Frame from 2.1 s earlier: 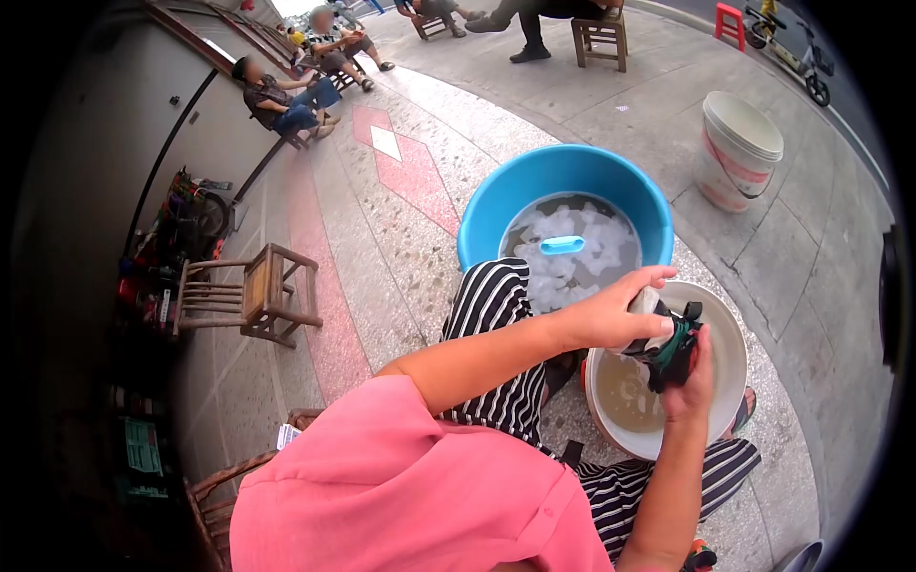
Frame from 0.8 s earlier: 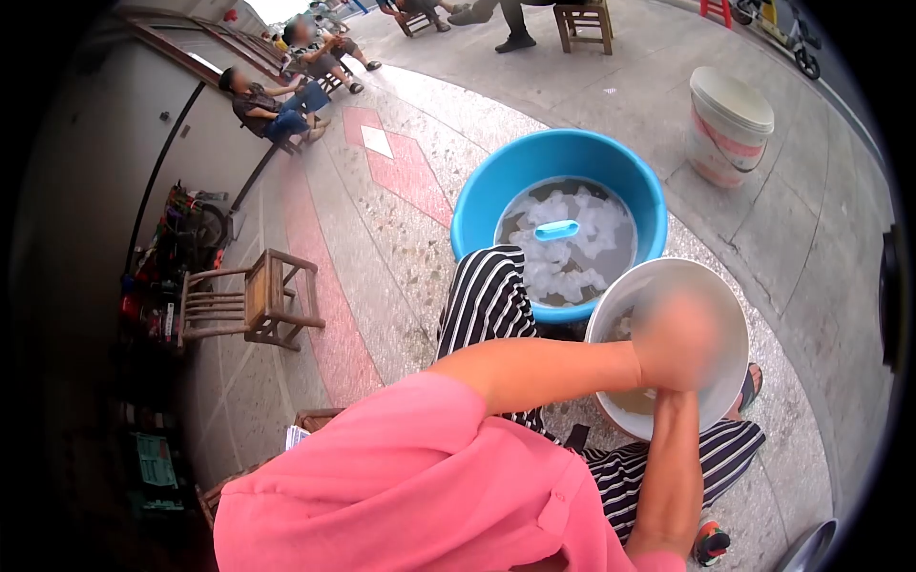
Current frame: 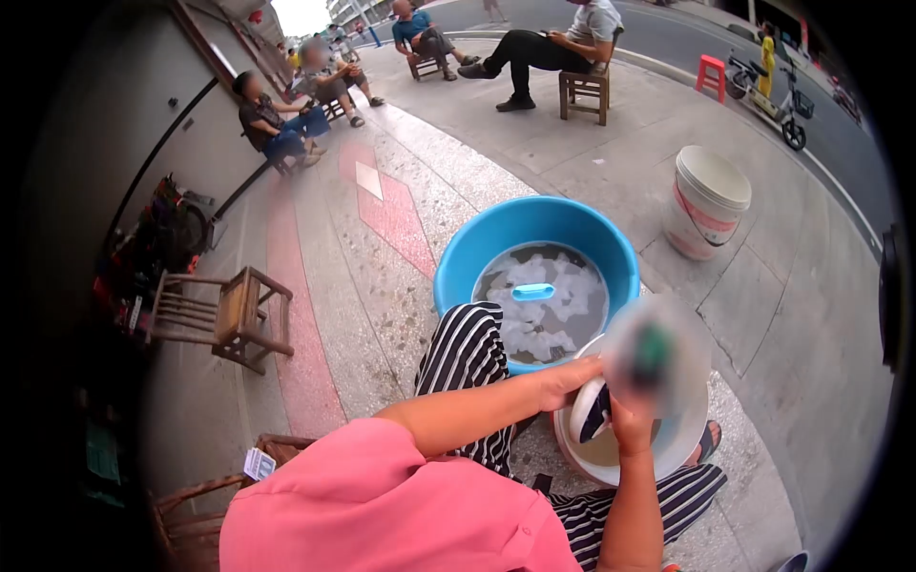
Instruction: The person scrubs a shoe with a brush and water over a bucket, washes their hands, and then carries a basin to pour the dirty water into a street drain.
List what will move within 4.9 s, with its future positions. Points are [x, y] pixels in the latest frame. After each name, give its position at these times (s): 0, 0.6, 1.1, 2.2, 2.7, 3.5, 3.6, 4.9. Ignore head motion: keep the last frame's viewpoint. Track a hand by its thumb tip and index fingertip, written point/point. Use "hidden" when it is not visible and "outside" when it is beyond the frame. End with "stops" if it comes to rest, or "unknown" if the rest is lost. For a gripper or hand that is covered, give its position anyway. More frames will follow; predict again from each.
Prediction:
multicolored child's sneaker: [618, 383] [620, 368] [644, 380] [657, 389] [654, 387] [615, 378] [615, 388] [619, 379]
left hand: [620, 366]/[629, 363] [611, 383]/[603, 332] [634, 409]/[622, 350] [633, 416]/[638, 363] [610, 371]/[621, 397] [585, 388]/[601, 339] [591, 398]/[605, 348] [617, 393]/[609, 340]
right hand: [613, 385]/[619, 366] [681, 361]/[650, 344] [683, 364]/[663, 352] [690, 365]/[668, 363] [646, 390]/[639, 383] [658, 393]/[633, 370] [657, 393]/[631, 370] [664, 383]/[634, 371]

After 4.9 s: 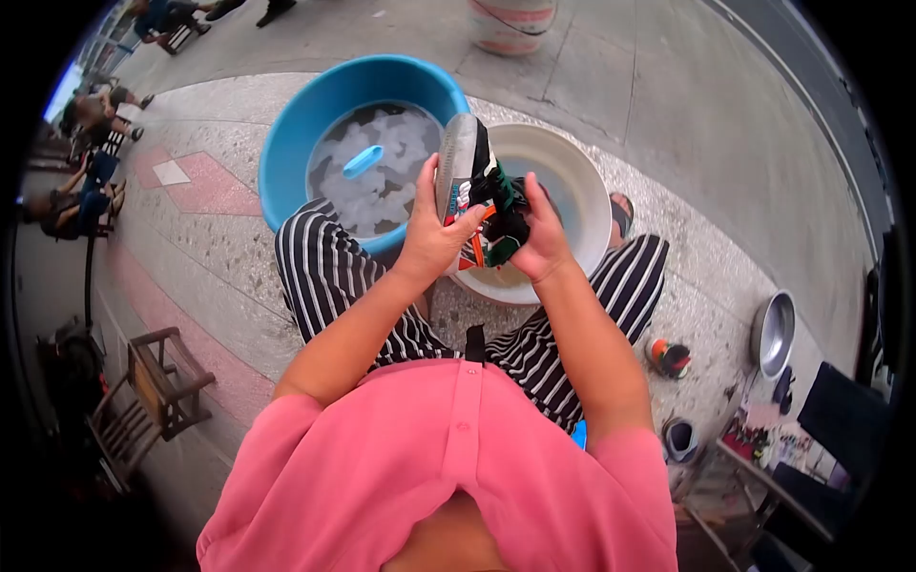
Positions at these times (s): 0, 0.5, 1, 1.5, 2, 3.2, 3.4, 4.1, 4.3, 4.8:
multicolored child's sneaker: [478, 193] [507, 199] [478, 203] [459, 191] [489, 209] hidden hidden hidden [529, 176] [491, 190]
left hand: [482, 209]/[443, 160] [511, 223]/[487, 166] [434, 168]/[445, 153] [416, 179]/[419, 145] [466, 208]/[474, 187] [569, 202]/[570, 174] [563, 205]/[562, 186] [550, 206]/[549, 196] [498, 211]/[513, 193] [466, 189]/[481, 193]
right hand: [533, 174]/[491, 176] [523, 185]/[498, 184] [469, 238]/[482, 202] [527, 181]/[502, 185] [525, 180]/[492, 181] [543, 179]/[512, 169] [539, 177]/[511, 169] [534, 179]/[512, 170] [519, 177]/[512, 169] [477, 204]/[476, 205]

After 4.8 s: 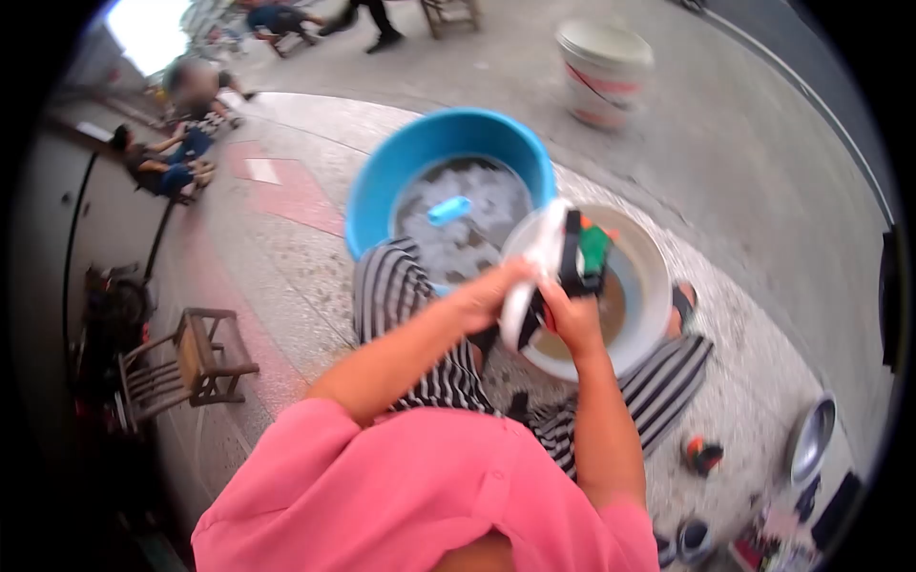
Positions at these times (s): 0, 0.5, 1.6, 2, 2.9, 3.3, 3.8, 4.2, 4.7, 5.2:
multicolored child's sneaker: [558, 269] [536, 250] [582, 280] [568, 278] [565, 268] [569, 272] [570, 274] [569, 273] [566, 270] [562, 267]
left hand: [536, 263]/[550, 269] [517, 254]/[532, 231] [577, 304]/[548, 247] [567, 313]/[536, 255] [559, 308]/[529, 246] [560, 311]/[530, 251] stops
right hand: [543, 280]/[542, 280] [617, 260]/[578, 227] [628, 247]/[604, 235] [606, 243]/[581, 235] [586, 228]/[575, 228] [594, 233]/[581, 233] [596, 235]/[578, 237] [595, 233]/[579, 234] [593, 233]/[579, 235] [573, 237]/[571, 234]

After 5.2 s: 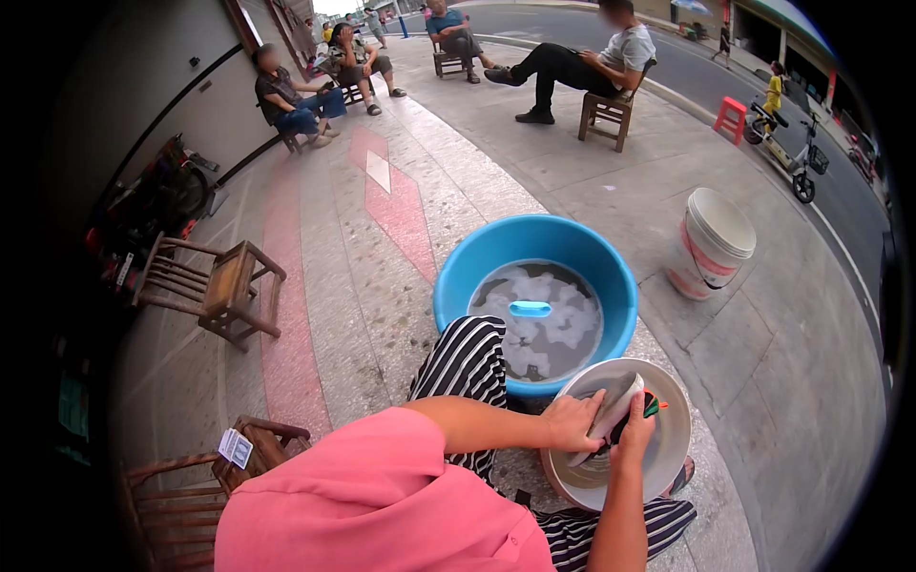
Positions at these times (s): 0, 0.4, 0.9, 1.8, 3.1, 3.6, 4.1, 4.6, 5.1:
multicolored child's sneaker: [620, 412] [621, 407] [635, 414] [652, 390] [650, 377] [646, 396] [664, 405] [648, 416] [632, 412]
left hand: [599, 442]/[598, 388] [597, 439]/[599, 382] [605, 439]/[615, 380] [648, 398]/[642, 359] [629, 383]/[625, 337] [647, 406]/[636, 342] [661, 437]/[656, 372] [580, 437]/[577, 433] [579, 436]/[574, 431]
right hand: [641, 394]/[638, 389] [654, 394]/[637, 384] [677, 403]/[665, 397] [672, 415]/[663, 398] [697, 401]/[661, 377] [679, 407]/[653, 391] [661, 411]/[653, 394] [680, 414]/[666, 401] [661, 405]/[650, 397]

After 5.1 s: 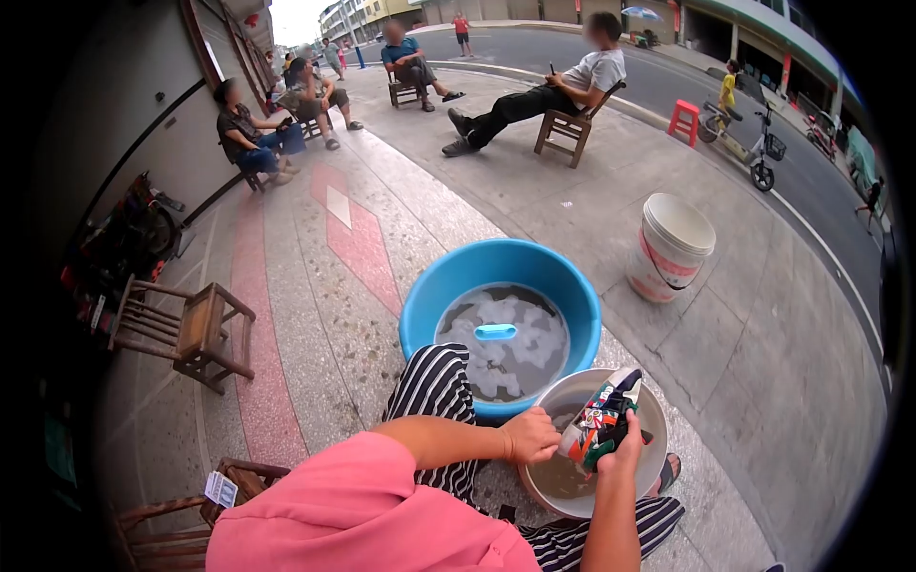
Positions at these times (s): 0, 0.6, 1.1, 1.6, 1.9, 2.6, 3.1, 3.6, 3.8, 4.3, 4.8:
multicolored child's sneaker: [603, 420] [613, 416] [610, 418] [613, 414] [618, 418] [622, 416] [621, 419] [630, 411] [612, 405] [620, 401] [606, 381]
left hand: [552, 450]/[547, 445] [551, 450]/[545, 445] [549, 449]/[545, 445] [550, 448]/[545, 444] [550, 449]/[545, 446] [548, 449]/[543, 445] [550, 449]/[545, 445] [562, 422]/[562, 420] [579, 400]/[583, 407] [602, 426]/[585, 397] [588, 413]/[575, 380]
right hand: [631, 409]/[619, 404] [651, 406]/[634, 399] [633, 414]/[625, 406] [638, 413]/[630, 403] [644, 413]/[634, 405] [655, 412]/[643, 400] [649, 412]/[637, 401] [662, 406]/[647, 390] [646, 404]/[629, 393] [641, 404]/[625, 398] [632, 397]/[613, 396]

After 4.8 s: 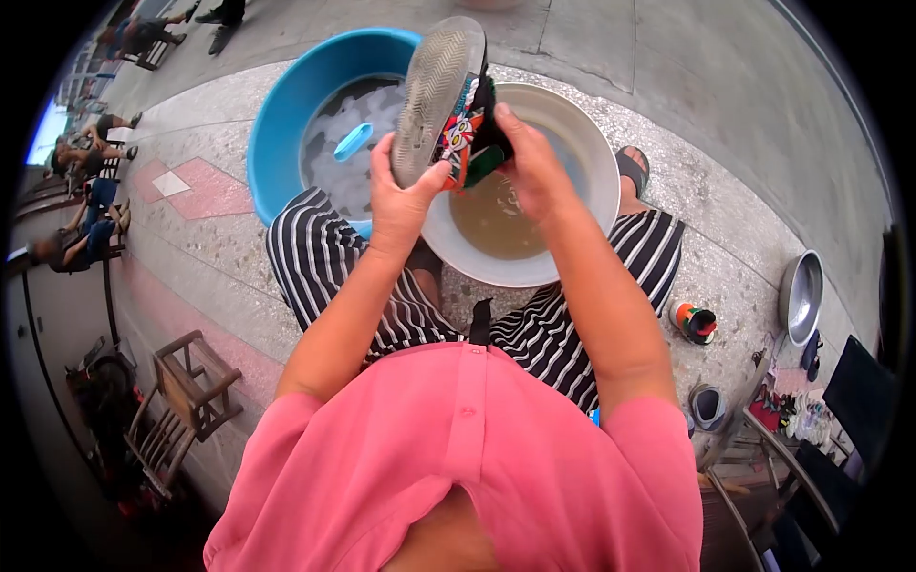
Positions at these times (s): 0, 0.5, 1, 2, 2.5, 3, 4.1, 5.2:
multicolored child's sneaker: [448, 109] [478, 140] [430, 133] [510, 113] [524, 148] [468, 170] [667, 275] [726, 265]
left hand: [449, 163]/[410, 134] [456, 196]/[403, 149] [364, 171]/[378, 154] [483, 189]/[441, 146] [457, 220]/[426, 165] [420, 226]/[425, 189] [486, 255]/[497, 244] [484, 250]/[490, 241]
right hand: [500, 105]/[477, 120] [532, 97]/[522, 92] [524, 132]/[517, 104] [602, 185]/[540, 190] [514, 203]/[513, 192] [461, 237]/[467, 224] [667, 289]/[667, 286] [685, 315]/[686, 323]

